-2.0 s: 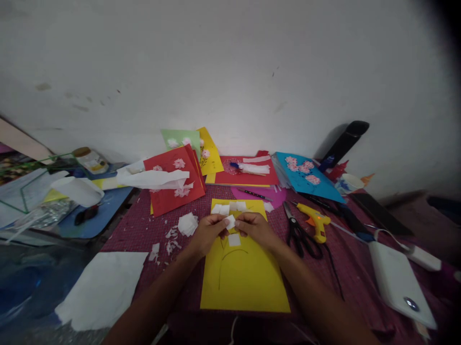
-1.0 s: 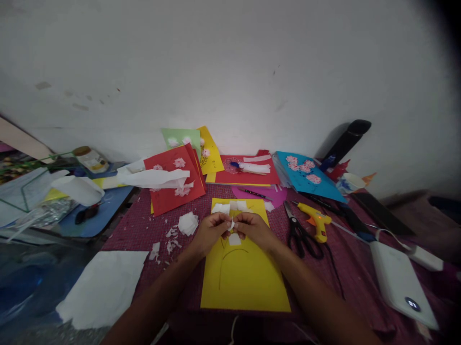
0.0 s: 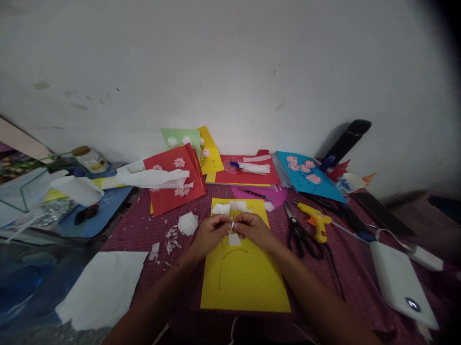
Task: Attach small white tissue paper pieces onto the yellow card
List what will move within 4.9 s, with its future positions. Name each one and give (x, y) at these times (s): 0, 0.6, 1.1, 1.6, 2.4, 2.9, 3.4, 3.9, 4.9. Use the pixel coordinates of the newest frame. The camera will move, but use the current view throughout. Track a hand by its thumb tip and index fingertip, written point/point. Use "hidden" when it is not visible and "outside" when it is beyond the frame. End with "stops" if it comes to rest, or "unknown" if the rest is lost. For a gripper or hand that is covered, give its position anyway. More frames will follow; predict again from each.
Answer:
right hand: (233, 225)/(235, 228) (234, 225)/(234, 228) (234, 223)/(236, 229) (234, 224)/(235, 227) (237, 221)/(239, 226) (240, 216)/(243, 224) (241, 215)/(243, 218) (235, 225)/(235, 227) (237, 224)/(236, 228)

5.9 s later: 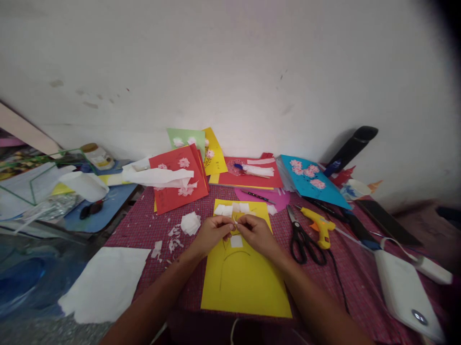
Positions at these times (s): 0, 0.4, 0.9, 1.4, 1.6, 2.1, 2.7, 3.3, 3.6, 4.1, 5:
small white tissue piece: (234, 224) (231, 225) (193, 219) hidden hidden hidden hidden hidden hidden hidden hidden
folded white tissue square: (236, 241) (236, 241) (236, 241) (234, 244) (234, 239) (235, 226) (234, 223) (235, 222) (238, 222) (236, 225) (239, 219)
left hand: (233, 226)/(235, 225) (233, 225)/(233, 224) (193, 220)/(198, 214) (218, 220)/(221, 215) (230, 214)/(233, 213) (236, 226)/(234, 231) (233, 222)/(231, 220) (233, 222)/(235, 226) (215, 217)/(217, 222) (190, 215)/(188, 206) (240, 224)/(243, 220)
right hand: (239, 225)/(241, 231) (240, 225)/(242, 233) (244, 240)/(240, 239) (242, 238)/(242, 240) (243, 234)/(241, 237) (241, 224)/(244, 222) (242, 222)/(243, 229) (242, 219)/(245, 228) (243, 218)/(245, 227) (241, 221)/(245, 230) (246, 213)/(242, 222)

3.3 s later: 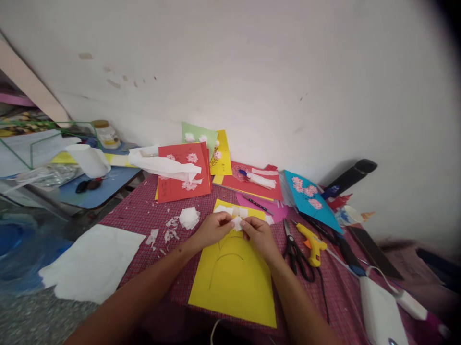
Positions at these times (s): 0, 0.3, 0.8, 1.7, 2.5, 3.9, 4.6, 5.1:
folded white tissue square: (237, 223) (240, 224) (237, 226) (242, 221) (239, 219) (245, 218) (247, 216) (239, 219)
left hand: (234, 223)/(234, 227) (218, 215)/(218, 221) (192, 209)/(192, 199) (240, 227)/(244, 223) (238, 222)/(236, 224) (193, 212)/(196, 205) (217, 205)/(217, 209) (234, 218)/(234, 219)
right hand: (243, 222)/(244, 231) (244, 221)/(244, 230) (241, 223)/(243, 233) (248, 217)/(242, 225) (243, 222)/(244, 228) (247, 221)/(246, 221) stops

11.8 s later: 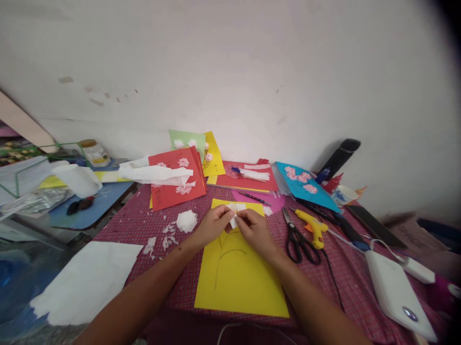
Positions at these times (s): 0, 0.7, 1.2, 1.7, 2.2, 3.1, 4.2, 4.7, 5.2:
right hand: (239, 218)/(237, 221) (239, 216)/(239, 219) (241, 219)/(234, 219) (242, 217)/(238, 214) (241, 217)/(238, 209) (242, 217)/(237, 217) (244, 218)/(243, 220) (243, 219)/(242, 221) (244, 216)/(245, 217)

